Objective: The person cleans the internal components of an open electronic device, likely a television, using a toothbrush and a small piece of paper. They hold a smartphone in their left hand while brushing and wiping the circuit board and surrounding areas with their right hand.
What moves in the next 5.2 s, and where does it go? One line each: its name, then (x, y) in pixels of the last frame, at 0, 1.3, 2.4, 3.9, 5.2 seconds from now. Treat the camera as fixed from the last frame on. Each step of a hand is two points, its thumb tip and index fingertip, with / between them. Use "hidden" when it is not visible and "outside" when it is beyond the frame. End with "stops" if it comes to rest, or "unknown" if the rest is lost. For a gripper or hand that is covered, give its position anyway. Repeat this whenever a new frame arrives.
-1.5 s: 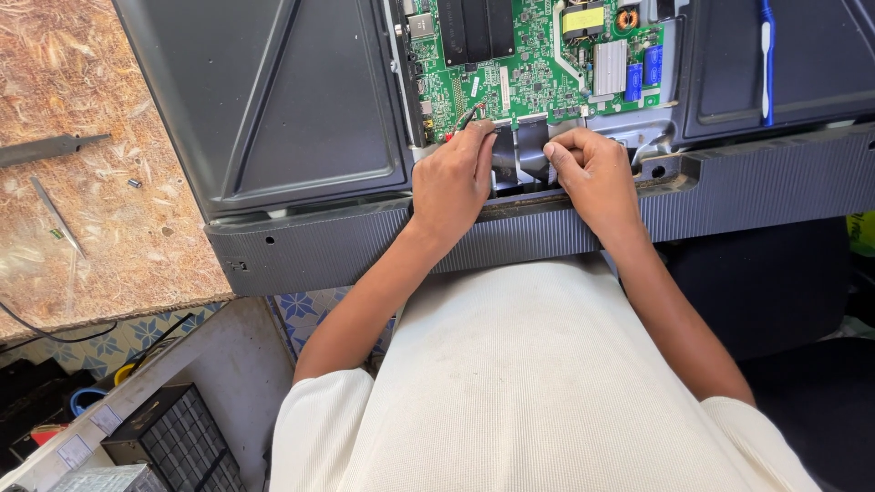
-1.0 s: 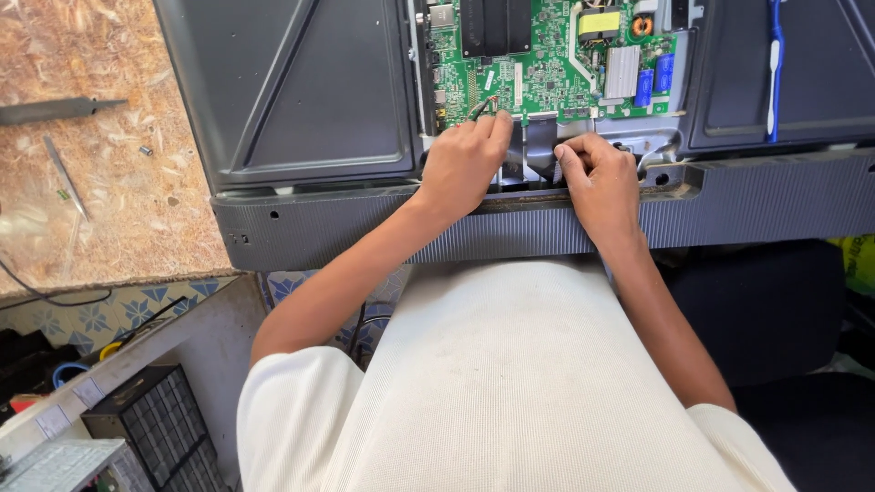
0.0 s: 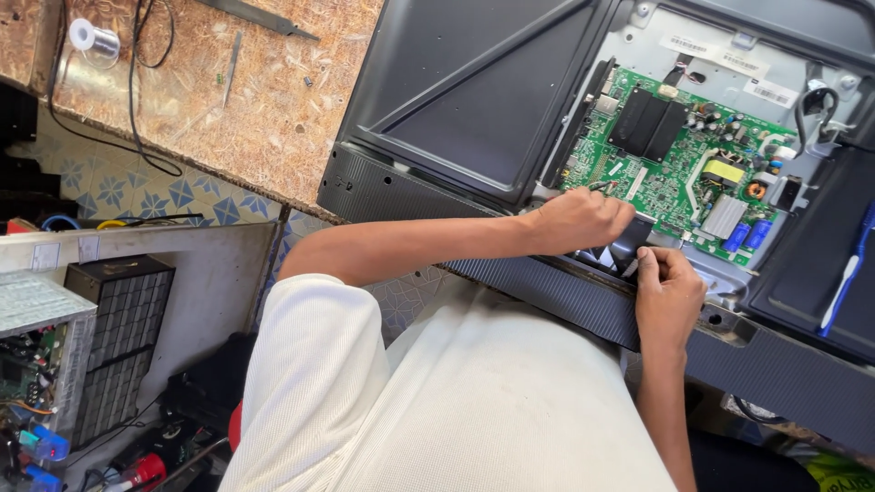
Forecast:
blue and white toothbrush: (852, 267) (852, 267) (852, 267) (772, 262) (667, 265)
black and white flat ribbon cable: (596, 254) hidden (616, 237) (595, 261) (590, 265)
left hand: (611, 210)/(611, 211) (593, 235)/(608, 225) (611, 241)/(606, 232) (596, 268)/(611, 236) (580, 270)/(603, 238)
right hand: (645, 251)/(642, 254) (636, 241)/(637, 246) (630, 250)/(625, 255) (780, 295)/(777, 283) (675, 278)/(651, 266)

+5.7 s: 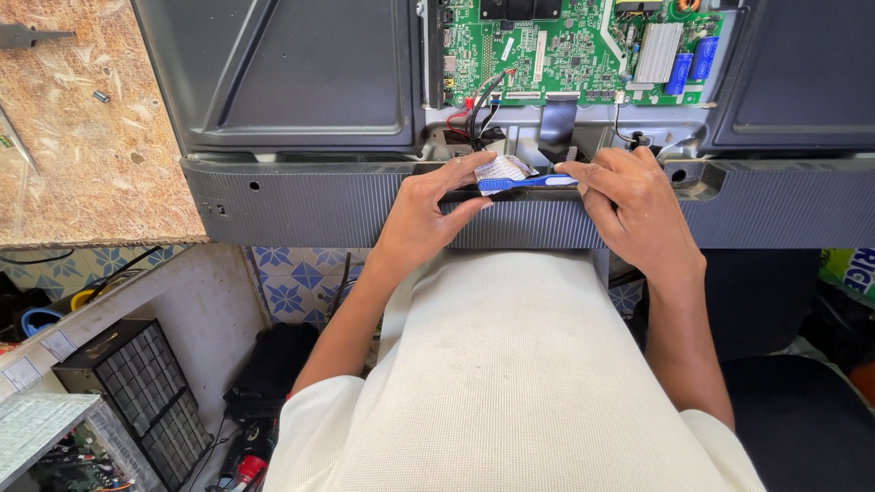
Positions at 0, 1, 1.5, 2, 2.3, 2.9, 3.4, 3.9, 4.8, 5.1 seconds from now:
blue and white toothbrush: (563, 180) (604, 145) (592, 125) (599, 132) (589, 133) (605, 142) (603, 152) (592, 142) (586, 140) (607, 148)
right hand: (588, 176)/(561, 169) (640, 151)/(612, 135) (622, 136)/(599, 120) (631, 142)/(606, 124) (619, 147)/(598, 129) (631, 156)/(611, 137) (628, 165)/(610, 144) (620, 156)/(598, 138) (617, 155)/(596, 133) (636, 163)/(614, 142)

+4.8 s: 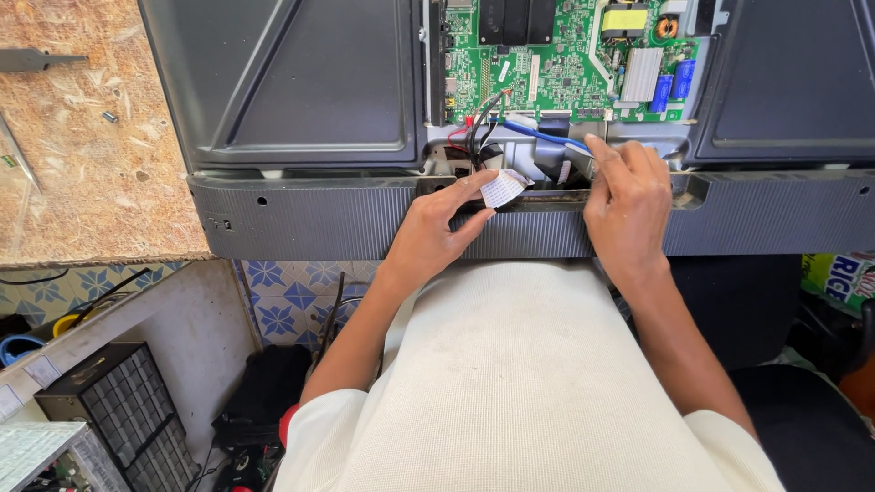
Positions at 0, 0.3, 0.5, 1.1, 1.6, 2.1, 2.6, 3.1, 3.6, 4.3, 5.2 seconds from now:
blue and white toothbrush: (577, 148) (597, 155) (581, 153) (586, 156) (571, 152) (572, 162) (586, 160) (595, 161) (603, 156) (595, 162) (580, 162)
right hand: (607, 162)/(587, 141) (626, 168)/(604, 149) (608, 165)/(589, 147) (613, 168)/(594, 150) (601, 166)/(580, 147) (598, 174)/(580, 157) (612, 175)/(595, 156) (620, 174)/(604, 155) (627, 173)/(612, 152) (622, 176)/(605, 157) (606, 173)/(587, 158)

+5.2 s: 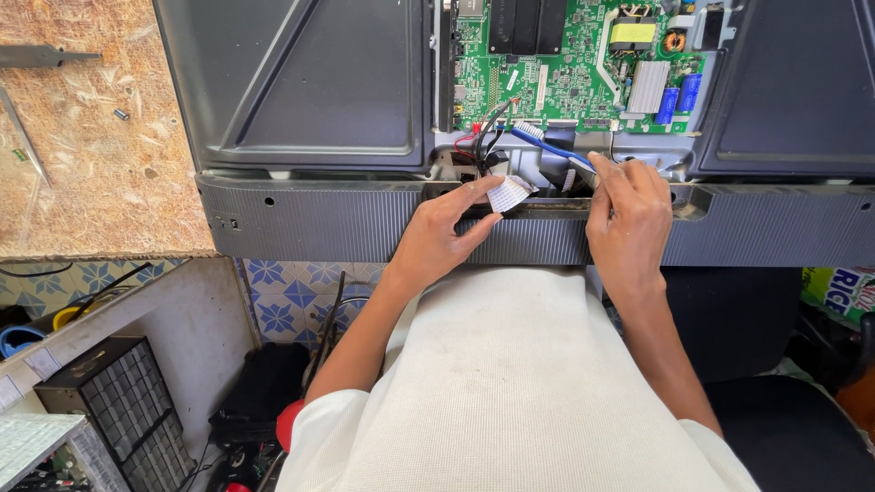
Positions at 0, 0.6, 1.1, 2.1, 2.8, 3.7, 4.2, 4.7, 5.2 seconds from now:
blue and white toothbrush: (582, 164) (579, 169) (560, 182) (565, 186) (553, 168) (793, 146) (802, 104) (775, 118) (775, 118)
black and white flat ribbon cable: (509, 194) (504, 197) (501, 204) (486, 205) (492, 195) (503, 194) (501, 194) (496, 196) (491, 193)
left hand: (494, 219)/(501, 183) (491, 219)/(500, 182) (492, 230)/(497, 191) (482, 227)/(485, 192) (482, 218)/(488, 182) (493, 220)/(495, 179) (492, 221)/(491, 179) (488, 222)/(489, 179) (479, 224)/(487, 191)
right hand: (609, 175)/(590, 159) (605, 179)/(589, 163) (599, 190)/(580, 169) (606, 191)/(585, 167) (584, 175)/(571, 156) (783, 179)/(814, 147) (799, 143)/(837, 100) (733, 140)/(744, 110) (490, 209)/(473, 202)

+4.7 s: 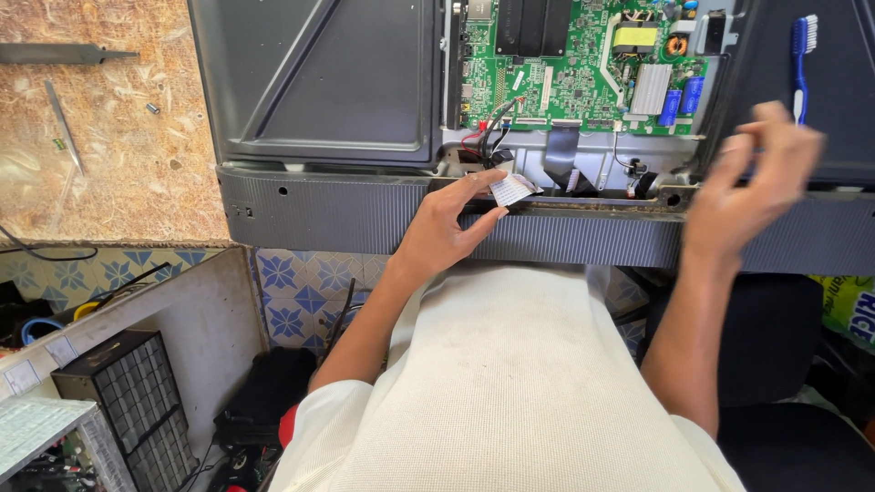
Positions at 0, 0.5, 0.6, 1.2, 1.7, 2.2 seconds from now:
black and white flat ribbon cable: (510, 189) (506, 185) (507, 186) (520, 194) (518, 188) (526, 176)
left hand: (502, 215)/(504, 171) (492, 215)/(501, 183) (489, 213)/(501, 185) (507, 198)/(522, 187) (513, 185)/(523, 180) (514, 166)/(514, 164)
right hand: (751, 134)/(761, 104) (504, 202)/(487, 193) (508, 200)/(494, 197) (516, 195)/(529, 204) (524, 182)/(537, 186) (536, 163)/(548, 168)

